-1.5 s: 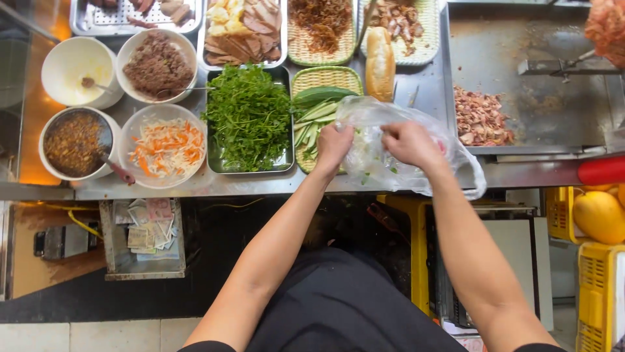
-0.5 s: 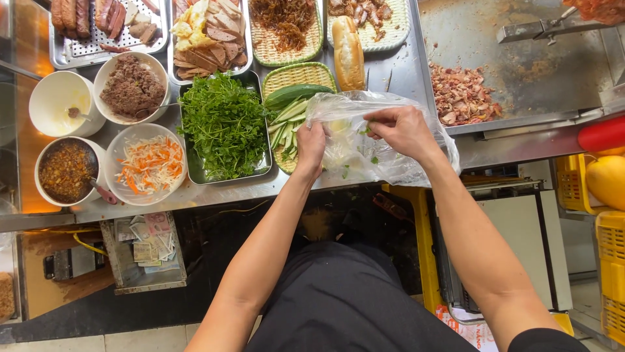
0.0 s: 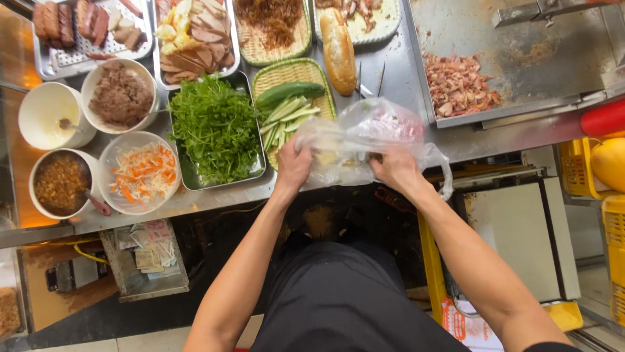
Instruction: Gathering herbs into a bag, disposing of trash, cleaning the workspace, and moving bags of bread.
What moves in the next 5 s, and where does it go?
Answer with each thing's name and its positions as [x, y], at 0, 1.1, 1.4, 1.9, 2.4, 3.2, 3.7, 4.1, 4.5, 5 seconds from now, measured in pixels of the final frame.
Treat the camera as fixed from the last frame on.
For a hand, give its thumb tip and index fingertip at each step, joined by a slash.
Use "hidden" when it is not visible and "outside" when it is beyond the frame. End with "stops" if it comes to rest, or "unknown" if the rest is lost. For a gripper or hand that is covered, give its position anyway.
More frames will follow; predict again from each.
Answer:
clear plastic bag with vegetable scraps: [359, 145] [198, 300] [143, 315] [128, 338] outside outside outside outside outside outside
small green herb sprig: hidden [207, 287] [169, 221] hidden hidden hidden hidden hidden hidden hidden
left hand: [306, 144]/[315, 132] [112, 337]/[149, 275] [91, 334]/[133, 276] [103, 346]/[136, 300] outside outside outside outside outside outside
right hand: [373, 161]/[374, 149] [212, 288]/[205, 279] [170, 218]/[157, 209] [212, 176]/[215, 162] outside outside outside outside outside outside

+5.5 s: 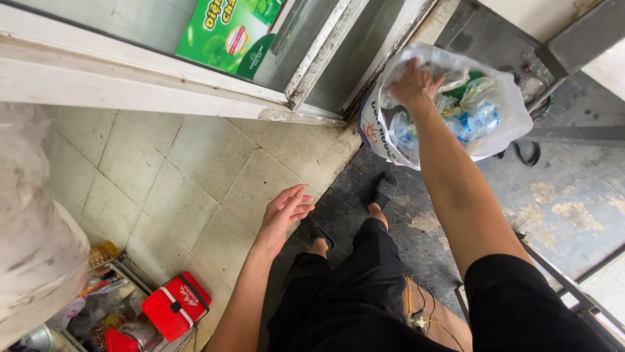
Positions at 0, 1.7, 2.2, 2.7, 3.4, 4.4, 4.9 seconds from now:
small clear plastic wrapper: [378, 130] [378, 130] [297, 149] [134, 205] outside outside outside
right hand: [390, 90]/[399, 70] [336, 142]/[338, 141] [296, 150]/[298, 145] [130, 205]/[135, 199] outside outside outside

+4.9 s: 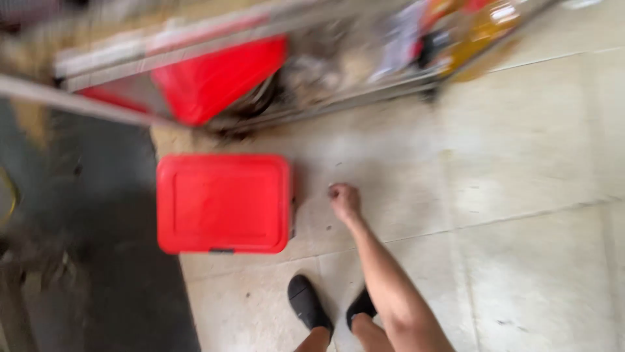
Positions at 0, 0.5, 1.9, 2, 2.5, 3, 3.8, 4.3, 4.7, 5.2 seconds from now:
small clear plastic wrapper: [332, 193] outside outside outside outside outside hidden hidden hidden hidden
right hand: [336, 192]/[332, 192] outside outside outside outside outside outside outside outside outside

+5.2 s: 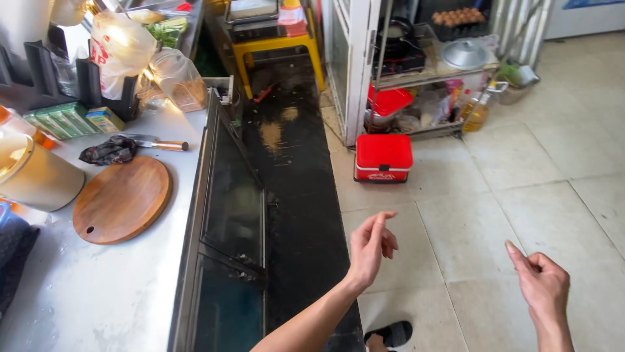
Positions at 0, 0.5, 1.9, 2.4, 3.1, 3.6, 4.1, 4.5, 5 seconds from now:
metal cash drawer with banknotes: [223, 95] [223, 95] [188, 105] [167, 85] hidden hidden [145, 47] stops
left hand: [390, 220]/[402, 219] [355, 107]/[361, 118] [216, 122]/[220, 131] [193, 121]/[193, 120] [197, 14]/[202, 22] outside outside outside outside
right hand: [510, 249]/[521, 276] [465, 138]/[475, 151] [261, 12]/[261, 16] outside/[234, 0] outside [255, 6]/[255, 10] outside outside [162, 19]/[163, 29]

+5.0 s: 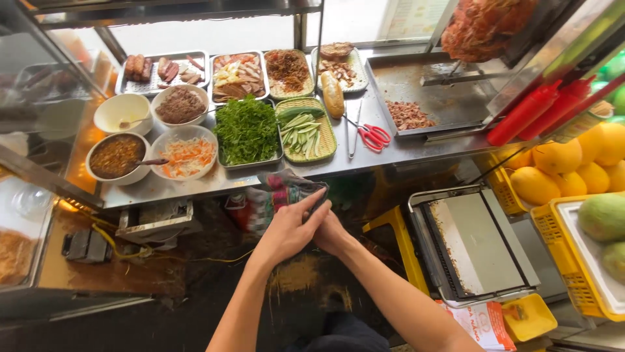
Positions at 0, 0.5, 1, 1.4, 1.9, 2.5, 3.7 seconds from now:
dark patterned cloth: [288, 198] [256, 242] [151, 291] outside outside outside outside
left hand: [323, 207]/[321, 188] [243, 194]/[240, 180] [136, 294]/[139, 276] outside outside outside outside
right hand: [309, 205]/[295, 208] [273, 214]/[258, 225] [197, 241]/[181, 246] outside outside outside outside

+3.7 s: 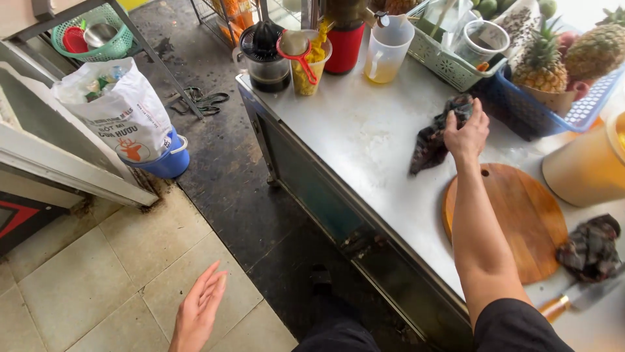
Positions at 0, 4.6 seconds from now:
left hand: [221, 284]/[217, 264] outside
right hand: [449, 116]/[474, 102] outside

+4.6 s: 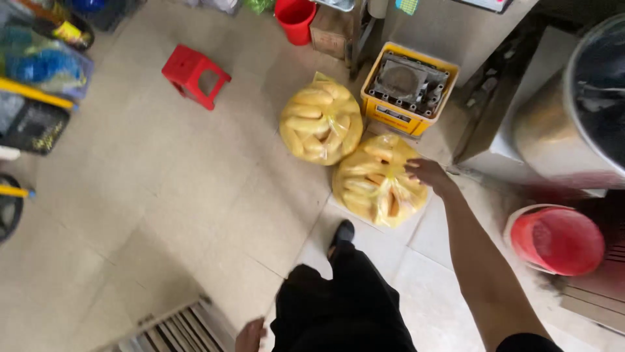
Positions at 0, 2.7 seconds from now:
yellow bag of bread rolls: [380, 181] outside
right hand: [405, 167]/[407, 161] outside

